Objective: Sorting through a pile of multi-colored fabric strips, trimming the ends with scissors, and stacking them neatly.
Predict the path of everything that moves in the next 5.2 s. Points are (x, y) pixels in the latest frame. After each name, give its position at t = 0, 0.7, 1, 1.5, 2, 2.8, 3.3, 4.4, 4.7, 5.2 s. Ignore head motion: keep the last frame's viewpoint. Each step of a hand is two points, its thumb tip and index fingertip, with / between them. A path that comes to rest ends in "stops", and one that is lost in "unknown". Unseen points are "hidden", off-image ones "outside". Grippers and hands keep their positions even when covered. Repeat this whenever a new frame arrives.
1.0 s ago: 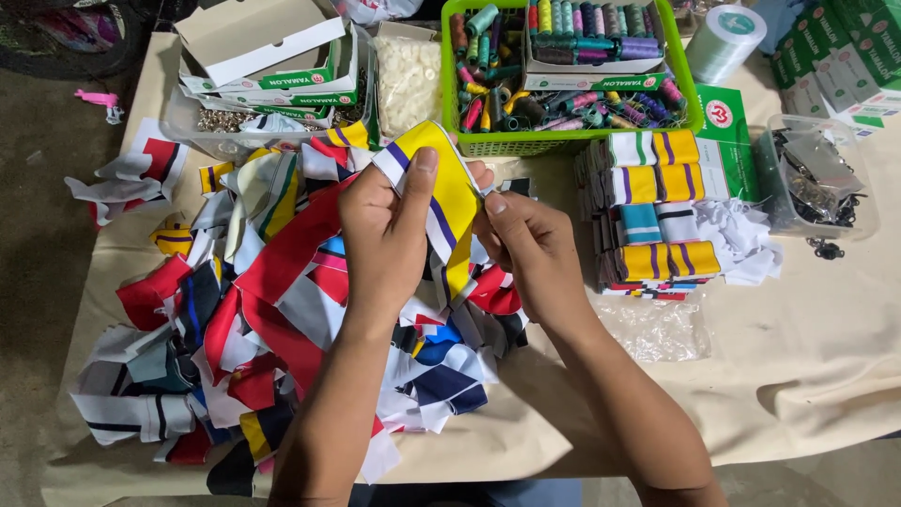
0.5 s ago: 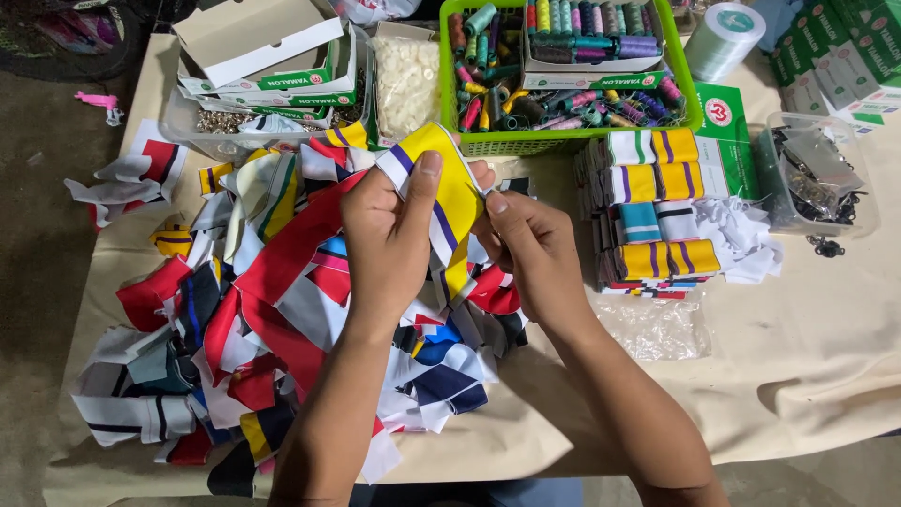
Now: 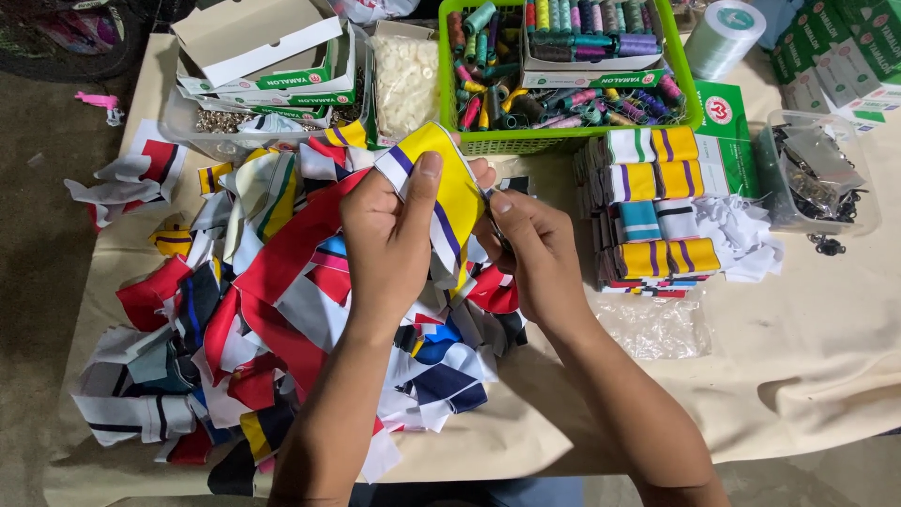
yellow fabric strip with purple and white stripes: (443, 186) (434, 184) (441, 187) (447, 188) (457, 192) (472, 198) (481, 203) (472, 201) (478, 203) (481, 206)
left hand: (438, 165)/(460, 153) (420, 162)/(431, 181) (432, 165)/(452, 154) (436, 165)/(461, 163) (442, 174)/(436, 214) (458, 182)/(465, 192) (489, 192)/(475, 188) (461, 186)/(466, 188) (495, 170)/(486, 169) (490, 180)/(486, 173)
right hand: (496, 199)/(496, 247) (499, 196)/(486, 234) (494, 205)/(475, 236) (495, 202)/(482, 241) (502, 201)/(498, 246) (506, 198)/(492, 234) (517, 192)/(486, 218) (512, 201)/(506, 248) (514, 194)/(487, 237) (516, 194)/(490, 240)

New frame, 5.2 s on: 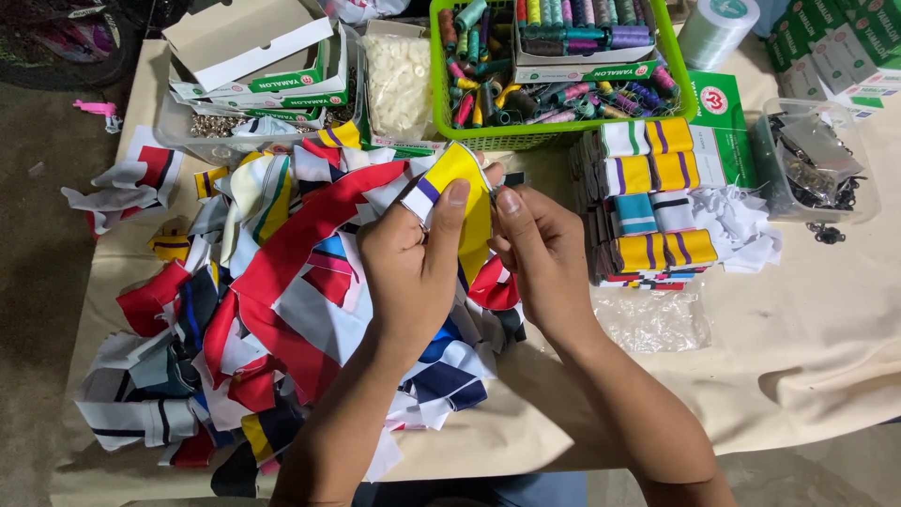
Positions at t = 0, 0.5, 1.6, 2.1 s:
yellow fabric strip with purple and white stripes: (472, 204) (474, 204) (480, 205) (485, 189)

